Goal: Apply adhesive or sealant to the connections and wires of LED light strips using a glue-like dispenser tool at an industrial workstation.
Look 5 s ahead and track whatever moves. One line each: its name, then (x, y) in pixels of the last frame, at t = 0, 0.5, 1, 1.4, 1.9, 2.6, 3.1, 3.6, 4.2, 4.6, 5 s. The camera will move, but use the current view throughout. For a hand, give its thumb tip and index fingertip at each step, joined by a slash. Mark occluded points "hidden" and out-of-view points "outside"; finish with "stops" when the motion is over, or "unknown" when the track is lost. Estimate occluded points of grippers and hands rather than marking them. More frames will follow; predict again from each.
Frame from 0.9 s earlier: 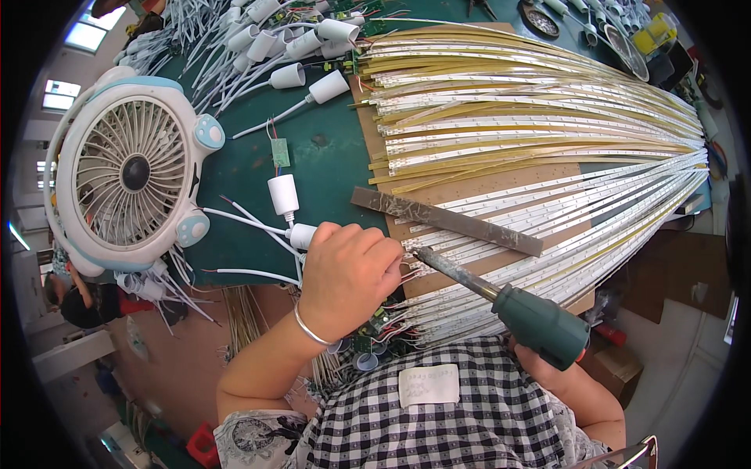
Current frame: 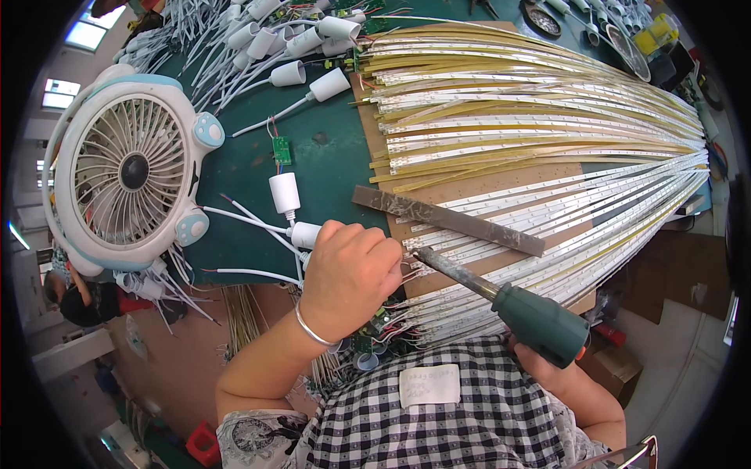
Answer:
green soldering gun: (530, 318) (529, 317) (541, 317) (542, 315) (545, 315) (536, 315) (532, 314) (530, 313) (560, 310) (571, 253) (529, 223)
right hand: (510, 350)/(505, 329) (511, 349)/(507, 322) (517, 343)/(510, 323) (518, 343)/(511, 321) (523, 348)/(520, 306) (519, 347)/(515, 311) (521, 346)/(514, 312) (514, 349)/(508, 326) (533, 347)/(528, 302) (552, 315)/(540, 238) (511, 285)/(503, 207)

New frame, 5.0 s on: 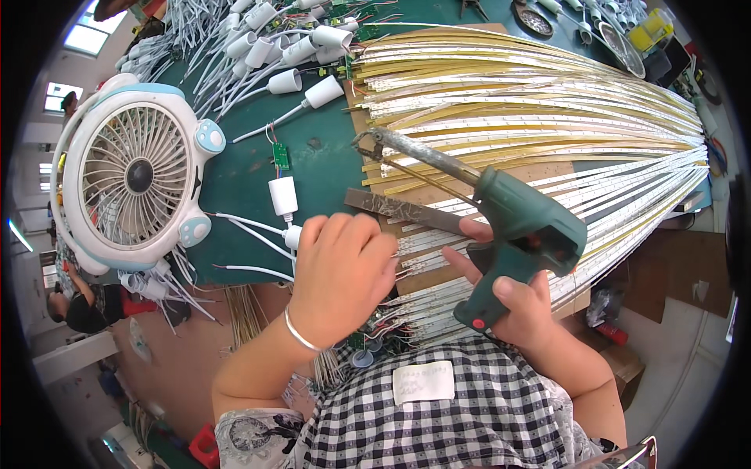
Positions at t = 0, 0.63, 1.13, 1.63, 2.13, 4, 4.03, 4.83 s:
green soldering gun: (516, 220) (531, 233) (568, 240) (570, 236) (573, 244) (520, 328) stops
white socket with cable and circuit board: (283, 195) (283, 195) (292, 193) (216, 119) (304, 195) (322, 217) stops
left hand: (388, 265)/(389, 258) (401, 303)/(391, 294) (287, 133)/(277, 141) (188, 44)/(196, 41) (365, 239)/(367, 232) (384, 274)/(384, 270) stops
right hand: (498, 282)/(491, 206) (504, 288)/(510, 210) (539, 293)/(550, 218) (547, 287)/(552, 213) (550, 296)/(558, 222) (505, 358)/(502, 332) stops

